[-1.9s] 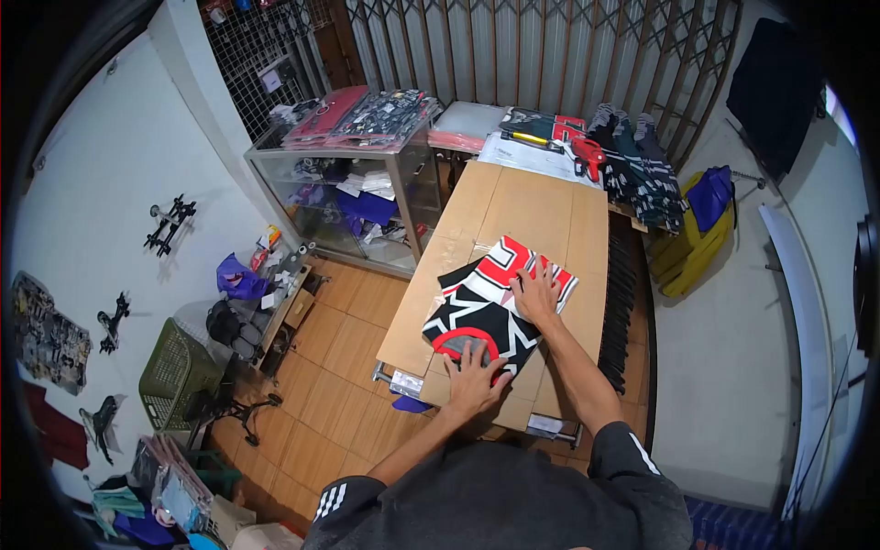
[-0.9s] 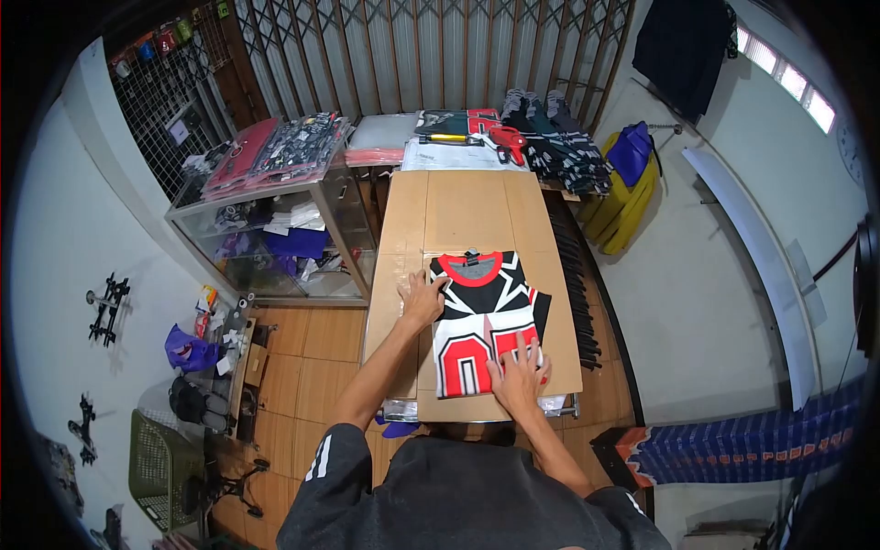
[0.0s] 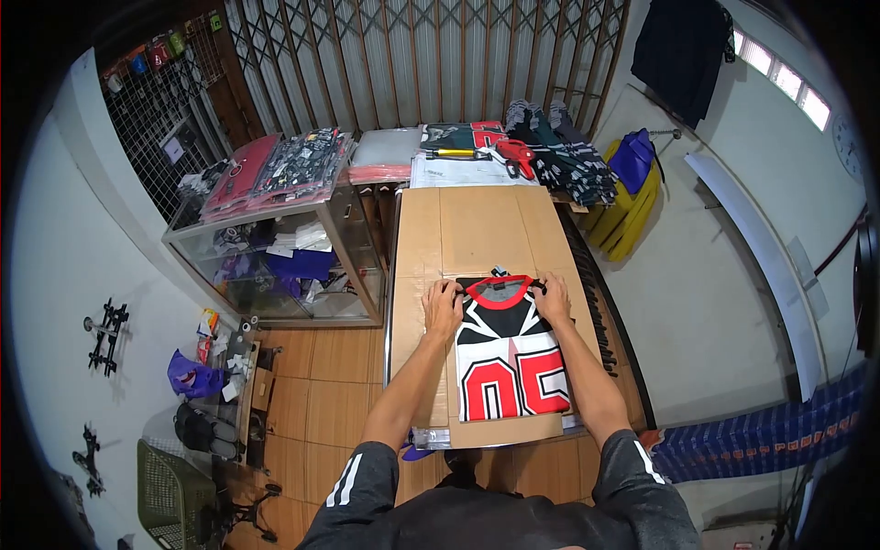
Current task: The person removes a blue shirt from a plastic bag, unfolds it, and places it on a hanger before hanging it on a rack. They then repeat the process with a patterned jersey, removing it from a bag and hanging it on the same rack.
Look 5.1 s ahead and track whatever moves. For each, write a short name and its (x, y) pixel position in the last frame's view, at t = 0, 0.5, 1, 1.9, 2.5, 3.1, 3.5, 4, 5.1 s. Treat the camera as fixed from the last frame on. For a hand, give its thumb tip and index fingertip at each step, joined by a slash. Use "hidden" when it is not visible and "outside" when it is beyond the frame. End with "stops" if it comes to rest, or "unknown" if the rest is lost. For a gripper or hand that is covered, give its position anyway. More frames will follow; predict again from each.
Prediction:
black, white and red 05 jersey: (509, 349) (512, 354) (520, 449) outside outside outside (558, 531) (512, 394) (494, 364)
left hand: (460, 297)/(459, 288) (464, 415)/(464, 409) outside outside outside outside outside (373, 307)/(360, 307) unknown
right hand: (534, 290)/(543, 283) (582, 413)/(586, 406) (590, 532)/(592, 530) outside outside (722, 536)/(721, 530) (735, 489)/(735, 482) (661, 287)/(666, 287) (532, 308)/(546, 285)

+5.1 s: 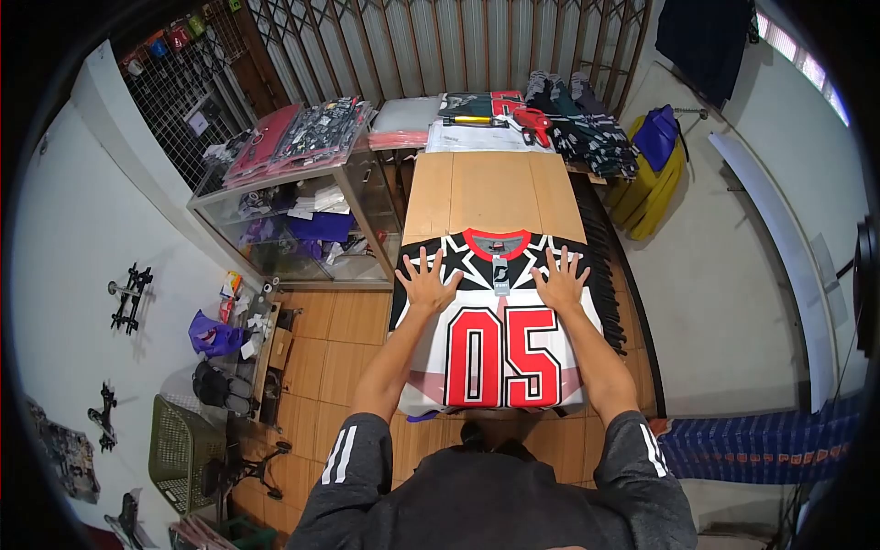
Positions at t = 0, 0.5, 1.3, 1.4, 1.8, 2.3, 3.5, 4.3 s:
black M&S hanger: hidden hidden hidden hidden hidden hidden (661, 375) (638, 432)
right hand: (534, 271)/(551, 250) (536, 354)/(558, 326) (651, 446)/(644, 453) (656, 445)/(646, 454) (654, 414)/(646, 417) (630, 355)/(622, 359) (684, 367)/(676, 369) (676, 409)/(669, 412)

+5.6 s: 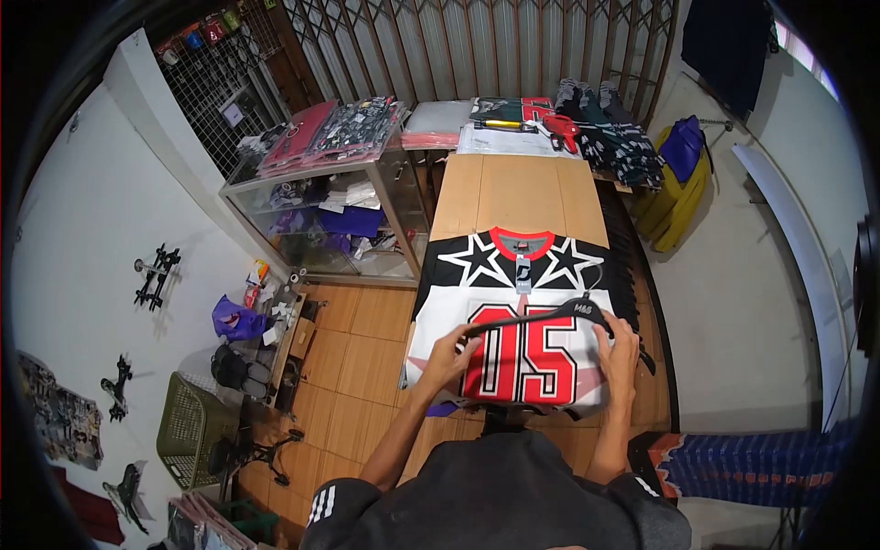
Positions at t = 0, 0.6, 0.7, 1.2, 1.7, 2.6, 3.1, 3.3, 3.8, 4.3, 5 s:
black M&S hanger: (582, 308) (588, 243) (584, 240) (539, 228) (500, 231) (497, 238) (495, 235) (502, 232) (526, 222) (523, 221) (529, 200)
left hand: (480, 342)/(477, 328) (485, 239)/(482, 229) (483, 235)/(482, 232) (483, 233)/(480, 237) (482, 235)/(480, 238) (506, 249)/(500, 235) (506, 247)/(500, 232) (513, 243)/(506, 228) (536, 233)/(528, 206) (482, 241)/(474, 229) (462, 232)/(462, 215)
right hand: (598, 327)/(604, 313) (599, 259)/(607, 253) (596, 256)/(603, 250) (555, 243)/(560, 235) (511, 249)/(513, 236) (567, 246)/(576, 235) (569, 252)/(578, 245) (556, 270)/(563, 265) (554, 272)/(559, 269) (568, 247)/(573, 234) (593, 238)/(596, 223)

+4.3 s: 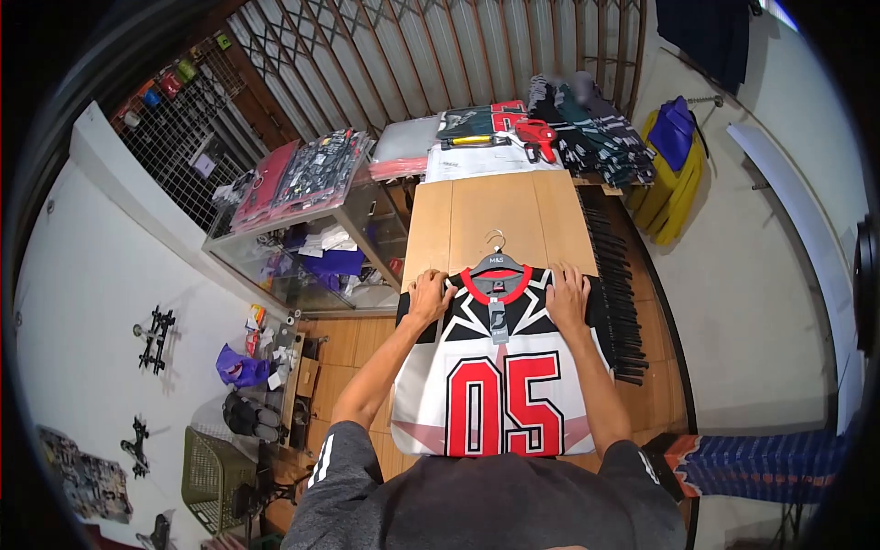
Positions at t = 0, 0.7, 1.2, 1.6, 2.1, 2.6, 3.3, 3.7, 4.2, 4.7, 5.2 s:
black, white and red 05 jersey: (498, 363) (491, 376) (468, 471) (530, 540) outside outside hidden hidden hidden hidden hidden
black M&S hanger: (496, 261) (471, 281) (425, 536) outside hidden hidden hidden hidden hidden hidden hidden
left hand: (454, 288)/(445, 274) (412, 309)/(409, 290) (358, 462)/(349, 450) outside unknown
right hand: (549, 285)/(553, 270) (565, 296)/(568, 279) (575, 509)/(589, 508) outside unknown

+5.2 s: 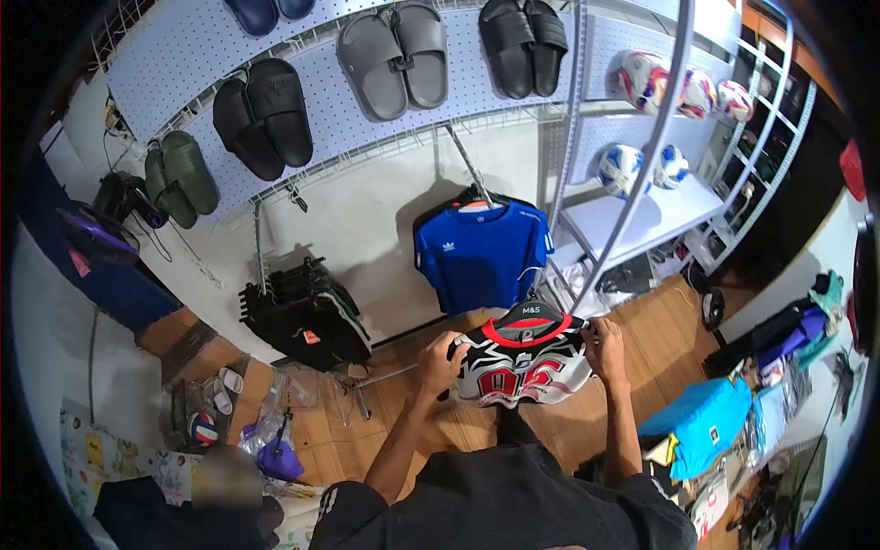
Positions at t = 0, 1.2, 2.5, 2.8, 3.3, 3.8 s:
black, white and red 05 jersey: (520, 366) (488, 270) (484, 259) stops
black M&S hanger: (531, 311) (486, 213) (477, 203) (477, 203) hidden hidden
left hand: (467, 344)/(462, 338) (452, 244)/(443, 243) (411, 379)/(408, 388) (438, 424)/(432, 428) (486, 482)/(479, 482) outside
right hand: (585, 331)/(590, 323) (529, 216)/(529, 210) (503, 462)/(508, 465) (500, 503)/(499, 503) outside outside

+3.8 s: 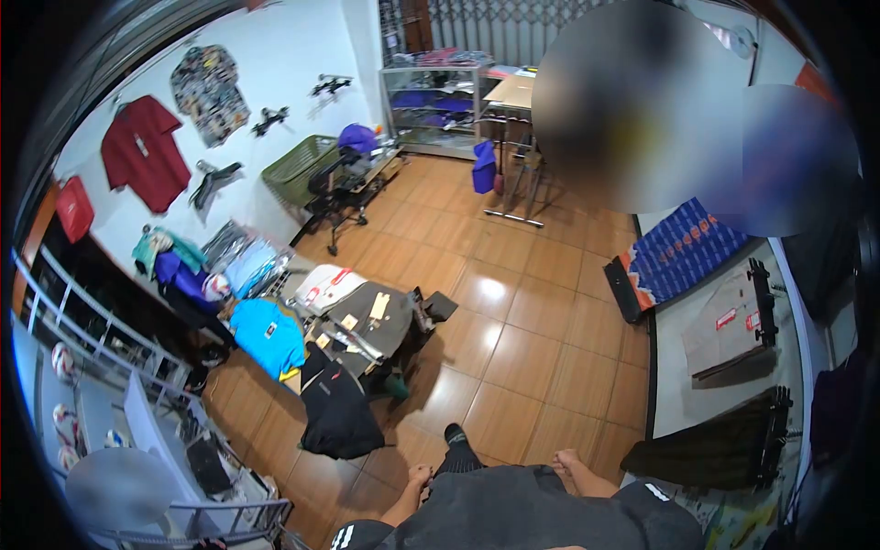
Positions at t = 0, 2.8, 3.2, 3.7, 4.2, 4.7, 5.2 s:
left hand: (431, 462)/(434, 467) (379, 243)/(383, 247) (361, 234)/(367, 234) (286, 258)/(288, 262) (329, 228)/(334, 228) (284, 242)/(291, 245) (285, 242)/(291, 246)
right hand: (555, 453)/(553, 456) (381, 186)/(383, 187) (327, 198)/(328, 196) (285, 223)/(288, 225) (223, 274)/(216, 277) (220, 285)/(199, 292) (216, 283)/(202, 286)

